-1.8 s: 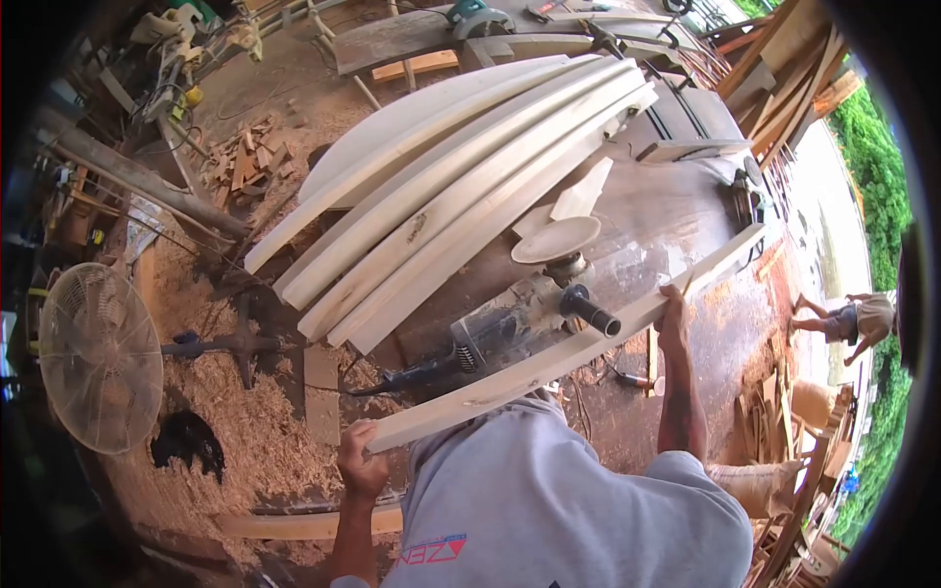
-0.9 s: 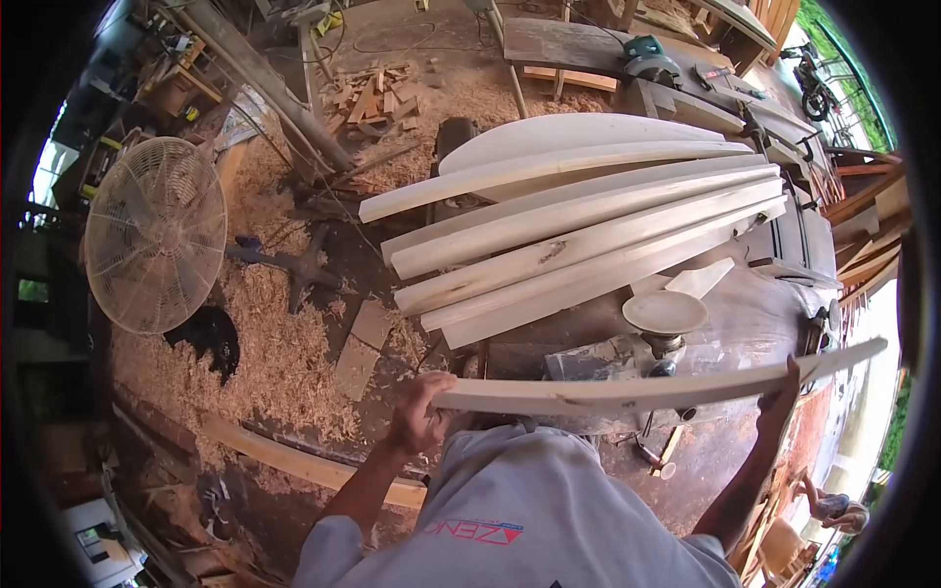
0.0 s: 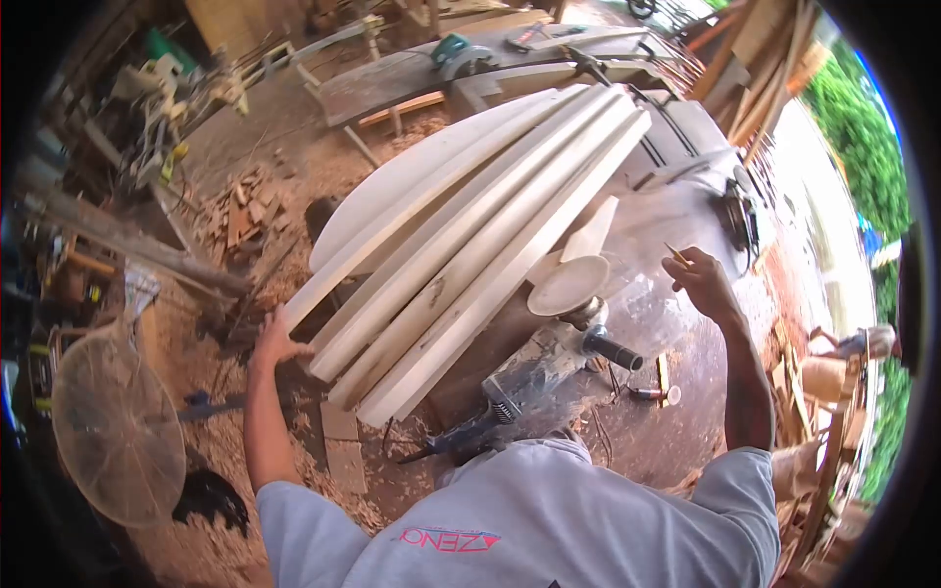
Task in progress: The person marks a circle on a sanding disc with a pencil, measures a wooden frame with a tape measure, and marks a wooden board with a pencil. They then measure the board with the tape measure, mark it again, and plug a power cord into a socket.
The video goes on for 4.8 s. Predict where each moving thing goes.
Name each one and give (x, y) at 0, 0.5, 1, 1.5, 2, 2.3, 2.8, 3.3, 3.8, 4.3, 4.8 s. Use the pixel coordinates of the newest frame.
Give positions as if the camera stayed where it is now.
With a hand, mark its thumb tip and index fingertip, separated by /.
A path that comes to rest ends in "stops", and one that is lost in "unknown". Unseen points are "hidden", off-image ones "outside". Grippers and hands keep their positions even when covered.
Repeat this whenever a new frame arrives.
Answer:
long pale wooden slat: (426, 191) (417, 204) (450, 244) (513, 290) (569, 299) (545, 471) (596, 405) (606, 376) (616, 383) (633, 351) (631, 365)
yellow pencil: (678, 256) (724, 366) (699, 365) (537, 285) (616, 377) (627, 502) (615, 425) (601, 364) (617, 375) (665, 334) (713, 322)
yellow and black tape measure: hidden hidden hidden hidden hidden (602, 364) (602, 364) (618, 362) (635, 360) (654, 351) (668, 347)
left hand: (308, 351)/(278, 299) (298, 344)/(294, 331) (369, 406)/(372, 399) (524, 487)/(517, 483) (507, 417)/(530, 374) (274, 409)/(309, 336) (505, 457)/(524, 456) (544, 428)/(554, 441) (590, 418)/(582, 418) (597, 397)/(601, 364) (656, 354)/(636, 329)
right hand: (666, 258)/(674, 263) (713, 365)/(710, 369) (679, 352)/(651, 363) (499, 307)/(505, 310) (592, 418)/(613, 367) (631, 491)/(634, 464) (689, 345)/(676, 336) (604, 363)/(610, 328) (620, 362)/(644, 339) (662, 324)/(667, 318) (712, 313)/(714, 300)

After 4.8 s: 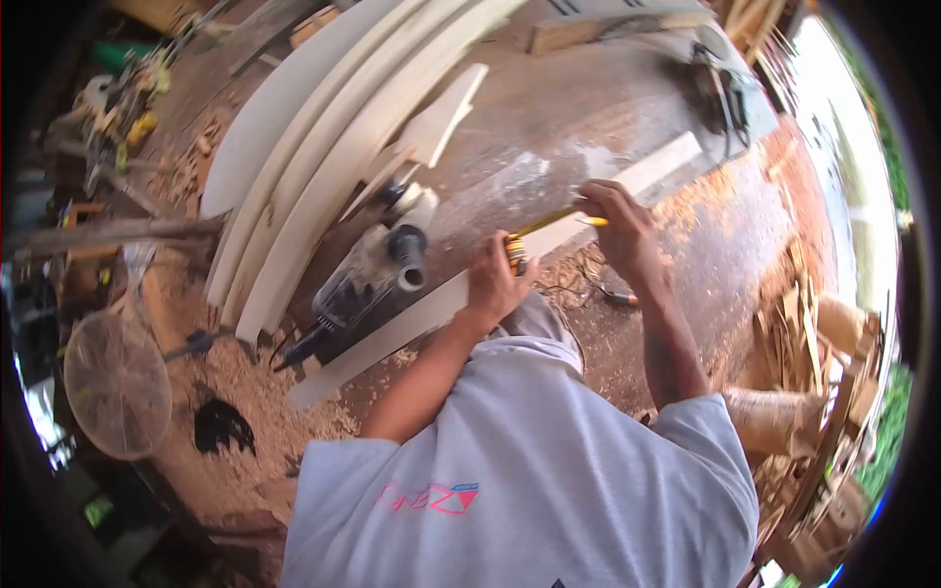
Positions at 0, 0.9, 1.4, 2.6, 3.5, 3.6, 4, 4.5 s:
long pale wooden slat: (493, 273) (493, 273) (563, 291) (593, 315) (538, 236) (542, 239) (529, 260) (514, 269)
yellow pencil: (593, 220) (666, 231) hidden (640, 308) (595, 230) (593, 233) (591, 253) (578, 272)
yellow and black tape measure: (515, 254) (461, 266) (465, 266) (437, 416) (460, 351) (451, 339) (494, 319) (534, 300)
left hand: (534, 261)/(502, 227) (474, 261)/(458, 238) (479, 264)/(464, 238) (452, 408)/(426, 370) (467, 343)/(445, 325) (457, 335)/(436, 316) (509, 320)/(473, 281) (551, 314)/(515, 257)
right hand: (596, 207)/(585, 185) (654, 219)/(646, 217) (561, 298)/(566, 290) (640, 280)/(635, 265) (594, 229)/(574, 197) (591, 236)/(576, 197) (587, 260)/(583, 220) (578, 290)/(574, 264)

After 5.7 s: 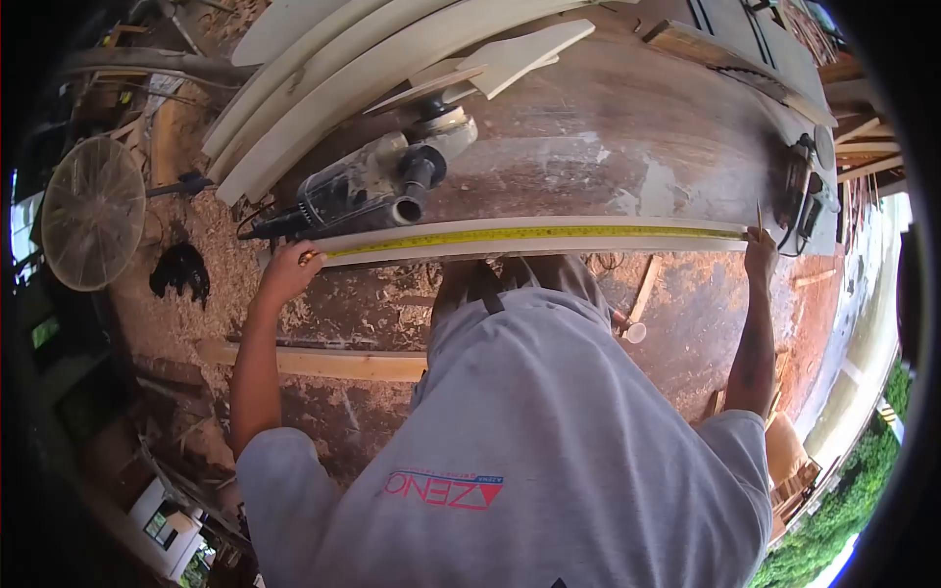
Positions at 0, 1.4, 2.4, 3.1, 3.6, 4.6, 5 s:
yellow pencil: (759, 220) (757, 221) (787, 261) (459, 323) (416, 311) (424, 254) (424, 269)
yellow and black tape measure: (306, 257) (310, 265) (316, 257) (318, 257) (322, 255) (286, 270) (293, 268)
left hand: (321, 256)/(313, 248) (334, 258)/(319, 251) (341, 249)/(322, 253) (339, 250)/(322, 247) (331, 249)/(322, 244) (310, 260)/(288, 259) (311, 253)/(292, 255)
right hand: (750, 229)/(750, 225) (749, 229)/(748, 228) (788, 247)/(799, 246) (448, 352)/(451, 309) (387, 295)/(378, 277) (392, 253)/(387, 249) (396, 260)/(395, 253)

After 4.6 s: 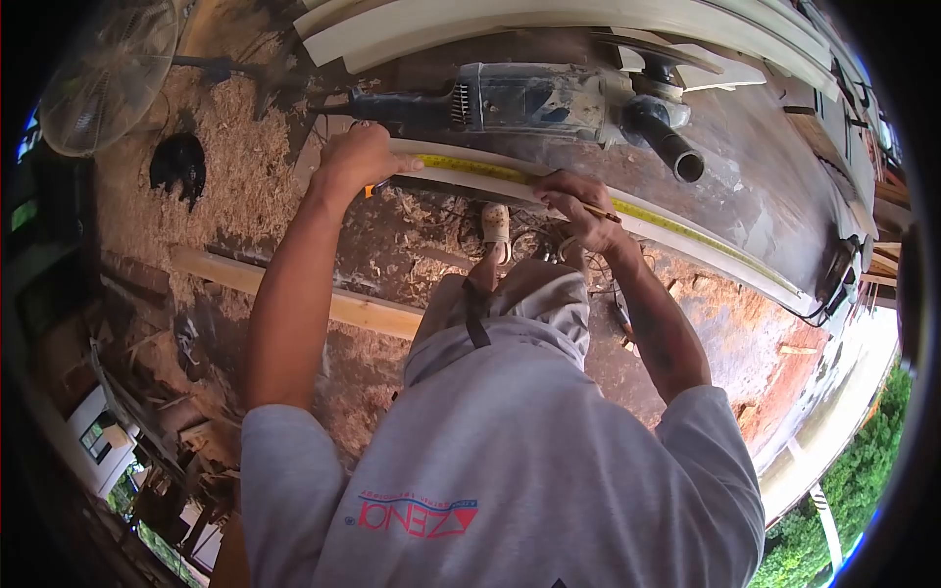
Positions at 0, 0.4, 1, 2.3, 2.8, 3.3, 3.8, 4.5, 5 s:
yellow pencil: (595, 212) (585, 228) (576, 222) (587, 252) (738, 334) hidden hidden hidden (812, 340)
yellow and black tape measure: (372, 169) (381, 171) (379, 170) (380, 172) (362, 170) (357, 162) (387, 173) (364, 163) (331, 168)
left hand: (416, 166)/(377, 156) (417, 158)/(382, 154) (416, 162)/(385, 155) (417, 163)/(379, 154) (409, 163)/(372, 152) (405, 161)/(369, 137) (398, 153)/(379, 152) (403, 161)/(370, 133) (381, 160)/(344, 128)
right hand: (557, 196)/(542, 189) (551, 205)/(553, 197) (540, 203)/(544, 194) (541, 247)/(544, 242) (721, 319)/(717, 314) (800, 284)/(799, 280) (793, 270)/(793, 272) (805, 294)/(800, 288) (808, 324)/(803, 319)

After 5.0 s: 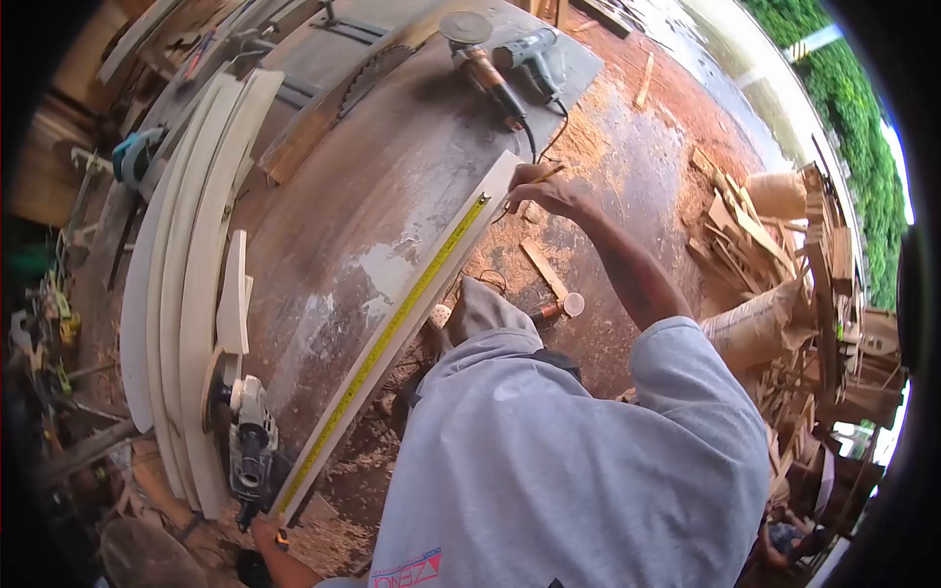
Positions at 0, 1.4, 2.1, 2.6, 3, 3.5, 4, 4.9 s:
yellow pencil: (544, 176) (509, 167) (509, 167) (509, 166) (510, 164) (535, 165) (500, 184) (433, 267)
yellow and black tape measure: (276, 538) (274, 535) (274, 534) (273, 534) (273, 533) (279, 533) (284, 526) (350, 567)
left hand: (283, 515)/(260, 518) (284, 513)/(270, 524) (284, 514)/(267, 527) (282, 514)/(261, 525) (283, 516)/(264, 523) (284, 514)/(261, 514) (284, 519)/(277, 529) (380, 560)/(373, 545)
right hand: (515, 190)/(512, 191) (496, 194)/(495, 190) (495, 195)/(496, 191) (495, 193)/(496, 190) (495, 194)/(496, 190) (515, 166)/(513, 170) (475, 181)/(471, 180) (456, 95)/(441, 85)

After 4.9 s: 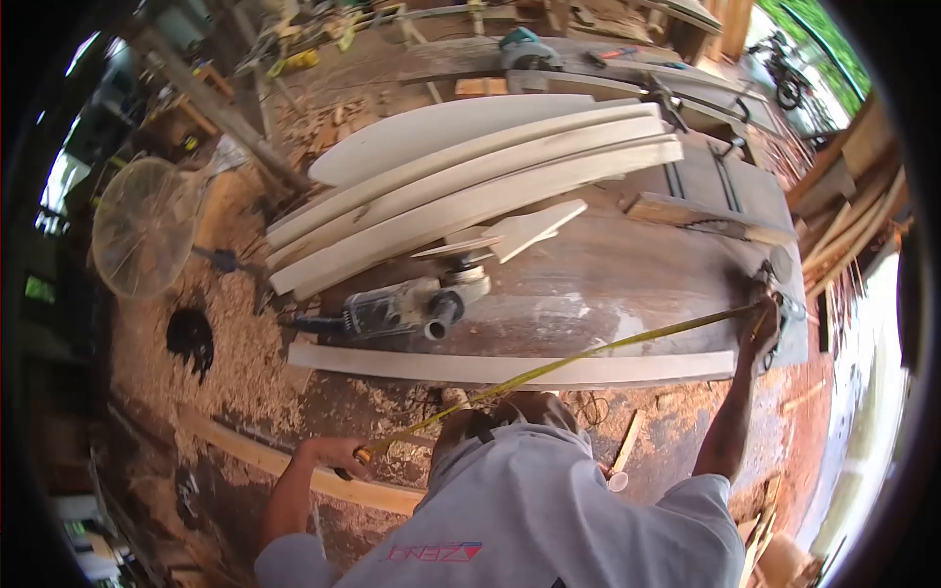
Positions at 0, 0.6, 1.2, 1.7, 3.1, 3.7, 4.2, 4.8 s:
pale wooden slat with a small knot: (470, 206) (470, 206) (470, 206) (476, 244) (456, 231) stops
long pale wooden slat: (453, 162) (453, 162) (453, 162) (453, 162) (438, 172) (436, 158) (430, 196) (494, 185)
yellow pencil: (665, 370) (614, 370) (643, 398) (555, 388) (548, 403) (554, 355) hidden hidden
yellow and black tape measure: (357, 459) (544, 368) (570, 291) stops
left hand: (371, 478)/(370, 461) (570, 385)/(539, 348) (391, 254)/(390, 238) (334, 277)/(332, 262) (341, 183)/(333, 168) (320, 181)/(300, 177) (305, 245)/(301, 230) (314, 324)/(301, 304)
right hand: (762, 307)/(763, 294) (615, 344)/(612, 333) (647, 368)/(649, 363) (557, 358)/(560, 356) (554, 371)/(554, 374) (560, 318)/(559, 323) (475, 121)/(487, 143) (500, 117)/(461, 135)

